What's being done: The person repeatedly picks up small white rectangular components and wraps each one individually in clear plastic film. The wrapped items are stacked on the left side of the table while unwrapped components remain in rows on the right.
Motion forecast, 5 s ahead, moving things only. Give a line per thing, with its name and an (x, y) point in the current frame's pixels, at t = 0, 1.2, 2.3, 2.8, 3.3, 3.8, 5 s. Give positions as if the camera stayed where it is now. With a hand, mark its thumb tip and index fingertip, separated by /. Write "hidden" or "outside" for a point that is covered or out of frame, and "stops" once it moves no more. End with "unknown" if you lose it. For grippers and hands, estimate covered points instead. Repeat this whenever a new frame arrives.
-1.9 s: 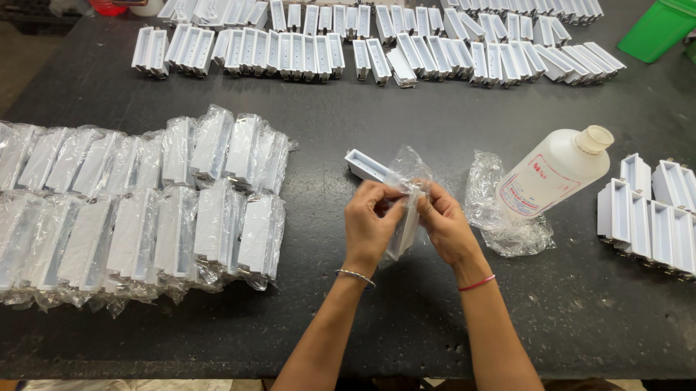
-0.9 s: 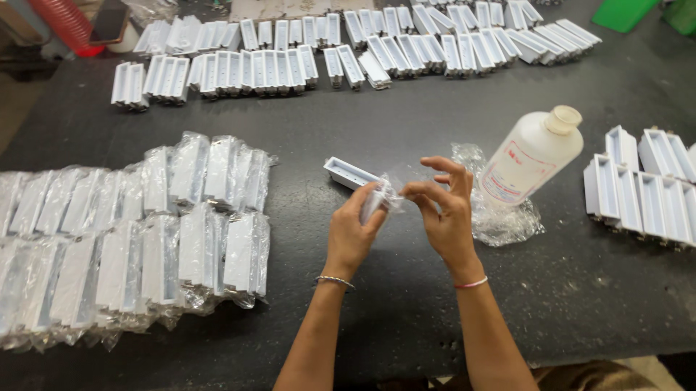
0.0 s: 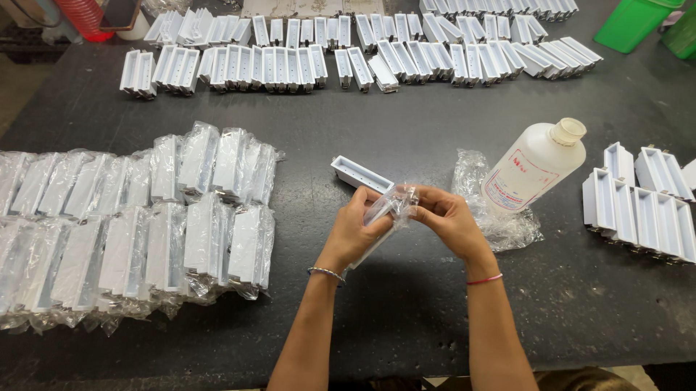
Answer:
white rectangular component in clear plastic wrap: (381, 223) (393, 230) (396, 232) (393, 231) stops
left hand: (394, 218)/(383, 205) (408, 224)/(412, 205) (416, 227)/(416, 203) (407, 223)/(408, 206) (407, 215)/(402, 200) (411, 217)/(403, 195) (403, 209)/(391, 191)
right hand: (409, 211)/(402, 189) (413, 203)/(408, 200) (418, 202)/(419, 197) (418, 206)/(412, 201) (405, 223)/(407, 198) (413, 208)/(409, 204) (415, 200)/(398, 198)

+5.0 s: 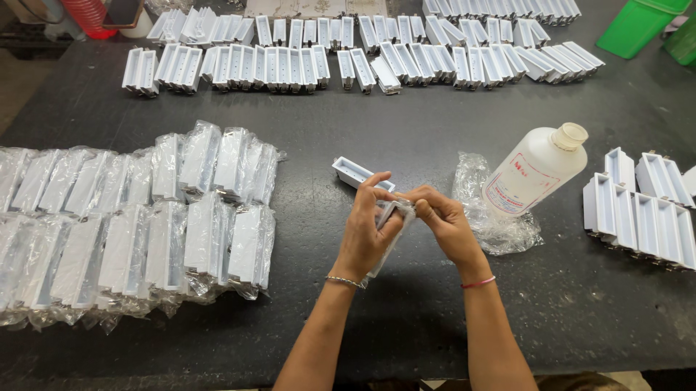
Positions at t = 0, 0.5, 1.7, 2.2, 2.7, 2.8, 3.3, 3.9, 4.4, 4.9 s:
white rectangular component in clear plastic wrap: (389, 230) (395, 222) (112, 170) (140, 167) stops
clear plastic bag: (471, 180) (471, 180) (471, 180) (471, 180) (466, 179) (453, 171) (412, 158) (392, 172) (387, 194) (376, 181)
white plastic bottle with red label: (535, 172) (535, 172) (535, 172) (537, 173) (560, 178) (550, 178) (543, 179) (538, 177) stops
left hand: (403, 212)/(391, 194) (408, 208)/(387, 179) (152, 146)/(116, 123) (440, 218)/(451, 188) (462, 197)/(453, 197) (451, 187)/(444, 190) (377, 175)/(383, 172) (345, 172)/(351, 184) (352, 179)/(337, 171) (328, 170)/(325, 155)
right hand: (415, 204)/(398, 201) (415, 201)/(409, 195) (513, 176)/(512, 168) (504, 179)/(593, 174) (522, 187)/(587, 182) (515, 188)/(580, 183) (542, 179)/(613, 185) (429, 184)/(431, 191) (424, 189)/(424, 204) (421, 187)/(422, 191)

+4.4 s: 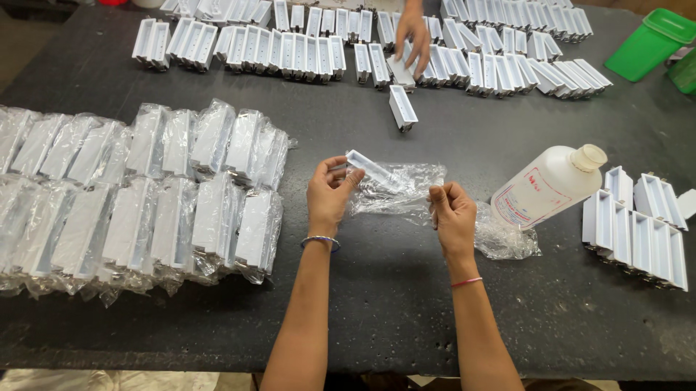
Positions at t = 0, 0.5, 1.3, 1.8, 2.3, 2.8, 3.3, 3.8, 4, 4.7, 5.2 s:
white rectangular component with metal clips: (374, 174) (374, 174) (374, 174) (374, 174) (374, 174) (374, 174) (374, 174) (374, 174) (374, 174) (442, 167) (399, 193)
clear plastic bag: (397, 190) (386, 177) (420, 204) (407, 166) (424, 175) (420, 217) (436, 224) (357, 145) (293, 126) (338, 164) (355, 166)
left hand: (364, 171)/(348, 163) (341, 161)/(338, 146) (393, 218)/(380, 155) (377, 190)/(348, 137) (369, 187)/(356, 151) (377, 191)/(350, 137) (393, 276)/(407, 194) (305, 152)/(301, 154) (303, 148)/(300, 149) (353, 177)/(359, 166) (376, 181)/(371, 172)
right hand: (435, 189)/(433, 203) (432, 187)/(432, 191) (469, 183)/(471, 185) (449, 186)/(448, 186) (473, 181)/(473, 184) (455, 186)/(454, 190) (451, 188)/(449, 186) (417, 190)/(417, 177) (383, 206)/(388, 182) (467, 183)/(465, 187) (424, 193)/(423, 198)

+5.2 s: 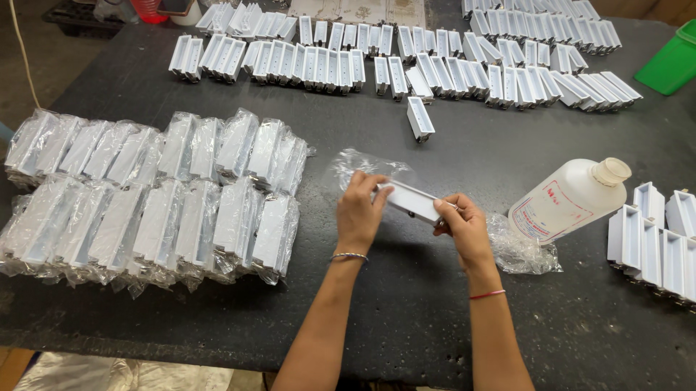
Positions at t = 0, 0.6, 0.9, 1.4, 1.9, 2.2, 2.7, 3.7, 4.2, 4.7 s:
white rectangular component with metal clips: (413, 202) (406, 186) (427, 172) (411, 167) (409, 171) (404, 167) (356, 166) (427, 204) (403, 216) (427, 204)
clear plastic bag: (370, 174) (397, 180) (419, 166) (413, 165) (412, 171) (409, 171) (369, 161) (435, 185) (401, 197) (423, 191)
left hand: (390, 189)/(386, 181) (441, 213)/(447, 205) (421, 199)/(416, 180) (425, 197)/(424, 189) (415, 191)/(421, 194) (410, 192)/(412, 192) (384, 182)/(381, 167) (406, 193)/(380, 156) (396, 182)/(399, 179) (368, 177)/(353, 153)
right hand: (439, 203)/(438, 208) (428, 207)/(416, 208) (427, 207)/(431, 201) (413, 211)/(416, 190) (408, 216)/(414, 191) (407, 219)/(412, 189) (396, 217)/(401, 200) (453, 194)/(456, 184) (420, 201)/(410, 193) (450, 191)/(443, 187)

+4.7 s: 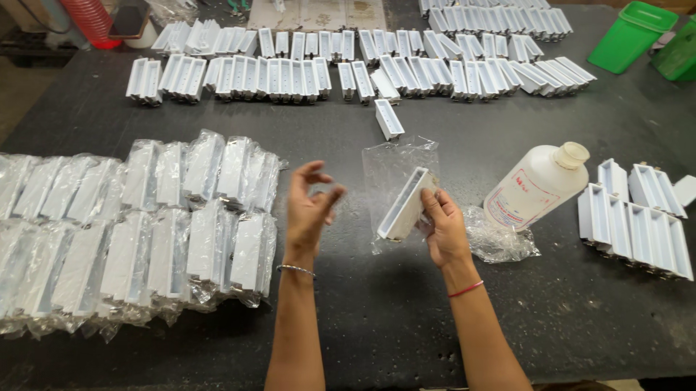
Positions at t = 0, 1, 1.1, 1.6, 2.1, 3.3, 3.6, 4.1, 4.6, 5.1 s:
white rectangular component with metal clips: (406, 205) (396, 217) (396, 216) (388, 232) (383, 208) (388, 228) (393, 226) (400, 220) (418, 223) (417, 228)
clear plastic bag: (400, 193) (397, 203) (397, 202) (388, 218) (393, 204) (395, 222) (400, 220) (409, 214) (424, 219) (422, 224)
left hand: (342, 188)/(325, 164) (388, 207)/(391, 183) (389, 204)/(394, 186) (398, 204)/(368, 173) (396, 204)/(389, 190) (398, 221)/(392, 223) (399, 226)/(388, 220) (415, 220)/(401, 195) (422, 226)/(429, 207) (423, 225)/(433, 210)
right hand: (427, 191)/(420, 187) (416, 202)/(405, 189) (417, 203)/(406, 190) (408, 215)/(394, 202) (432, 194)/(431, 180) (415, 216)/(404, 201) (412, 219)/(402, 205) (425, 210)/(419, 195) (429, 211)/(430, 200) (430, 211)/(429, 208)

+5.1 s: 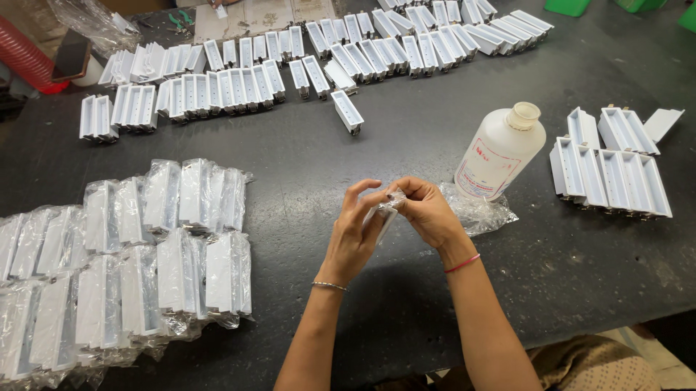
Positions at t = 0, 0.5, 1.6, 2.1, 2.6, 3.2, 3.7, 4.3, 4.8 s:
white rectangular component with metal clips: (381, 217) (382, 217) (382, 215) (370, 215) (375, 194) (225, 141) (77, 207) (116, 204) (161, 200)
clear plastic bag: (385, 212) (384, 213) (384, 213) (372, 212) (376, 192) (225, 141) (77, 207) (116, 204) (161, 200)
left hand: (385, 213)/(390, 196) (385, 212)/(390, 195) (386, 210)/(381, 191) (379, 202)/(362, 187) (381, 200)/(359, 177) (239, 152)/(222, 136) (92, 188)/(56, 191) (49, 116)/(8, 106) (443, 209)/(435, 173)
right hand: (393, 197)/(391, 194) (400, 193)/(393, 193) (391, 185)/(394, 186) (382, 206)/(380, 197) (385, 194)/(387, 186) (386, 179)/(383, 163) (395, 173)/(390, 168) (525, 154)/(524, 145) (466, 163)/(545, 138)

